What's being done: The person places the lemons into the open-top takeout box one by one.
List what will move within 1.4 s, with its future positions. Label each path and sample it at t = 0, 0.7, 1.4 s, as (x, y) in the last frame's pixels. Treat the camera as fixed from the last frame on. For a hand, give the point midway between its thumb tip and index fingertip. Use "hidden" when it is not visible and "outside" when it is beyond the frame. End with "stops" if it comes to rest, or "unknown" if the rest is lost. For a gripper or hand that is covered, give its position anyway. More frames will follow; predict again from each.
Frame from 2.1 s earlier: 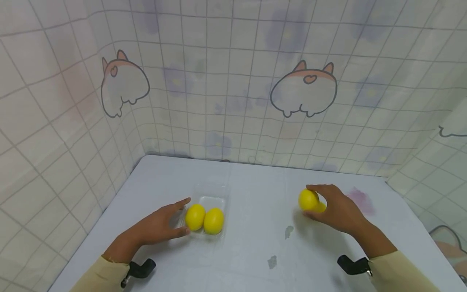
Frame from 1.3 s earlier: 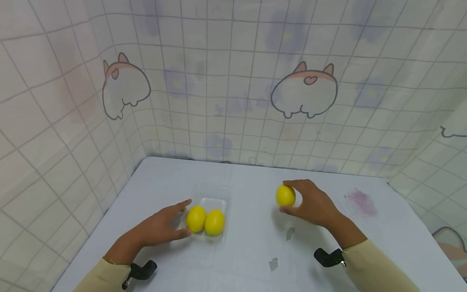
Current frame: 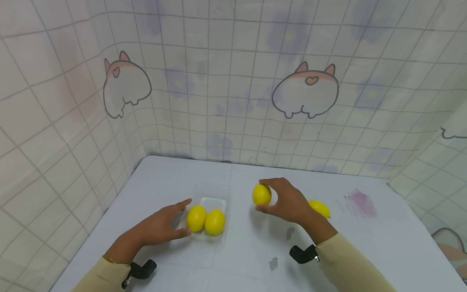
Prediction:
yellow lemon: (262, 195) (248, 196) (239, 195)
right hand: (257, 193) (244, 194) (235, 193)

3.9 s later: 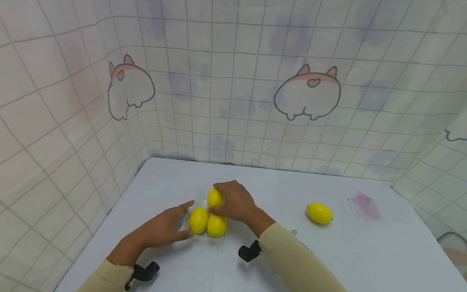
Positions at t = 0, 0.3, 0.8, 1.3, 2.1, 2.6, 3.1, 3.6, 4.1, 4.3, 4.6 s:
right hand: (212, 196) (212, 197) (215, 198) (222, 198) (246, 200) (265, 200) (282, 201) (298, 202) (311, 205) (312, 207) (314, 209)

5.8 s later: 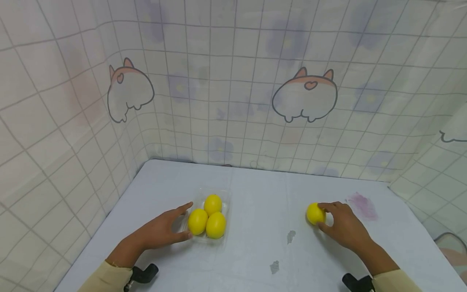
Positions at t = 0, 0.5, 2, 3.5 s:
yellow lemon: (316, 214) (315, 215) (305, 212) (268, 200)
right hand: (314, 214) (313, 213) (301, 209) (265, 200)

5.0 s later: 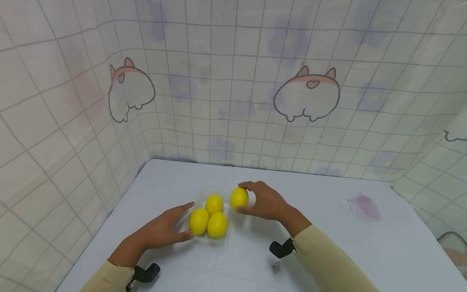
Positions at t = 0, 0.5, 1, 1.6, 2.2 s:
yellow lemon: (239, 199) (231, 199) (225, 200) stops
right hand: (237, 196) (229, 196) (224, 196) stops

